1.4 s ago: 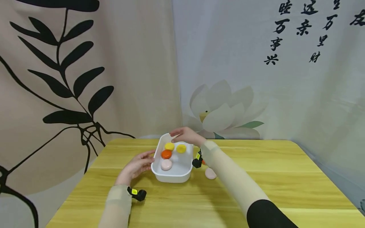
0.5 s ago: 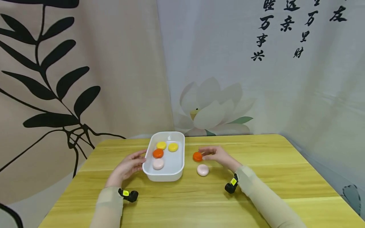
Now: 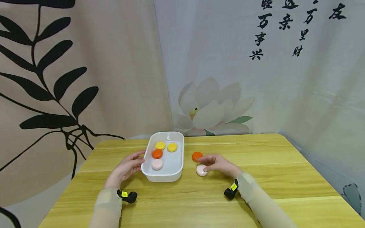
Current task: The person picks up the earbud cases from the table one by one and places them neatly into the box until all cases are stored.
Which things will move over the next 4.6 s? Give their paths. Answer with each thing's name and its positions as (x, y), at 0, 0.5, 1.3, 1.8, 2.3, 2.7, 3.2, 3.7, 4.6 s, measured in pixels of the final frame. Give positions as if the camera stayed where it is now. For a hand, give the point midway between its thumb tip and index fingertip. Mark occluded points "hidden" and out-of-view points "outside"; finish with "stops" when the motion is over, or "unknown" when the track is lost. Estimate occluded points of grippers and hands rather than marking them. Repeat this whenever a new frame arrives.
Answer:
pale pink round earbud case: (201, 170) (202, 170) (202, 171) (202, 170) (202, 167) (204, 163) (206, 155) (207, 148) (208, 137)
right hand: (197, 165) (197, 170) (196, 171) (196, 170) (196, 167) (198, 162) (201, 154) (201, 147) (202, 136)

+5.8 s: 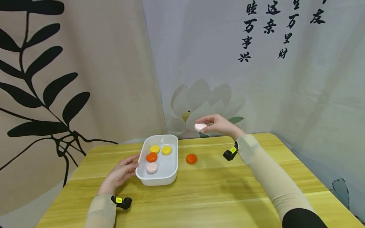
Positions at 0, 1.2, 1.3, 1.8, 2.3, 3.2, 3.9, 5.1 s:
pale pink round earbud case: (201, 127) (186, 130) (185, 130) (180, 130) (176, 130) (172, 129) (169, 129) (163, 136)
right hand: (195, 127) (181, 130) (180, 130) (175, 131) (171, 130) (167, 128) (164, 129) (158, 136)

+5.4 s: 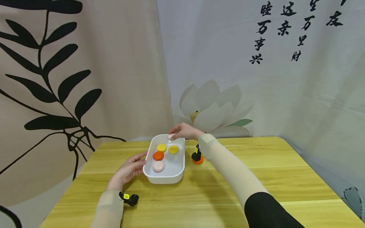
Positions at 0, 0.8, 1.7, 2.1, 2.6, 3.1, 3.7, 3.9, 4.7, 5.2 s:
pale pink round earbud case: (172, 137) (171, 142) (172, 146) (171, 148) (175, 158) stops
right hand: (166, 137) (166, 143) (165, 146) (166, 147) (167, 147) (168, 143) (184, 138) (188, 139) (192, 147) (194, 153)

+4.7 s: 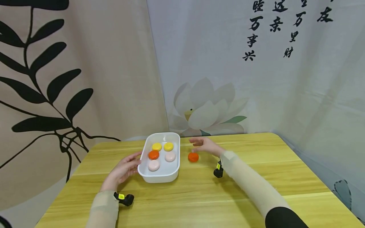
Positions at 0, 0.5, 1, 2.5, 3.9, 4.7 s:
orange round earbud case: (193, 157) (193, 157) (194, 156) (194, 156) (196, 146) (198, 139)
right hand: (187, 145) (190, 150) (189, 153) (188, 156) (191, 145) (193, 139)

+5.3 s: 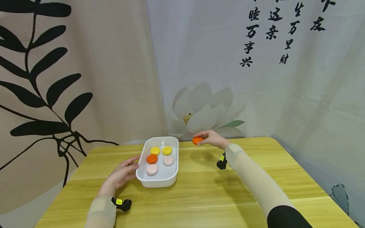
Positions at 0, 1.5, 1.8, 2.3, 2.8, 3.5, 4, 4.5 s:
orange round earbud case: (198, 141) (199, 134) (200, 132) (198, 130) (199, 129) (198, 127) (197, 126) (195, 124)
right hand: (192, 140) (193, 134) (194, 132) (194, 131) (194, 129) (193, 127) (192, 126) (190, 124)

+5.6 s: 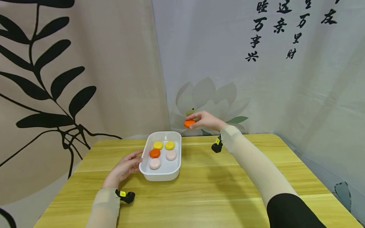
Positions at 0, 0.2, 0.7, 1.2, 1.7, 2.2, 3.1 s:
orange round earbud case: (190, 124) (189, 124) (184, 126) (177, 131) (172, 136) (168, 143) (165, 154)
right hand: (184, 124) (183, 124) (179, 126) (173, 131) (167, 137) (162, 143) (160, 155)

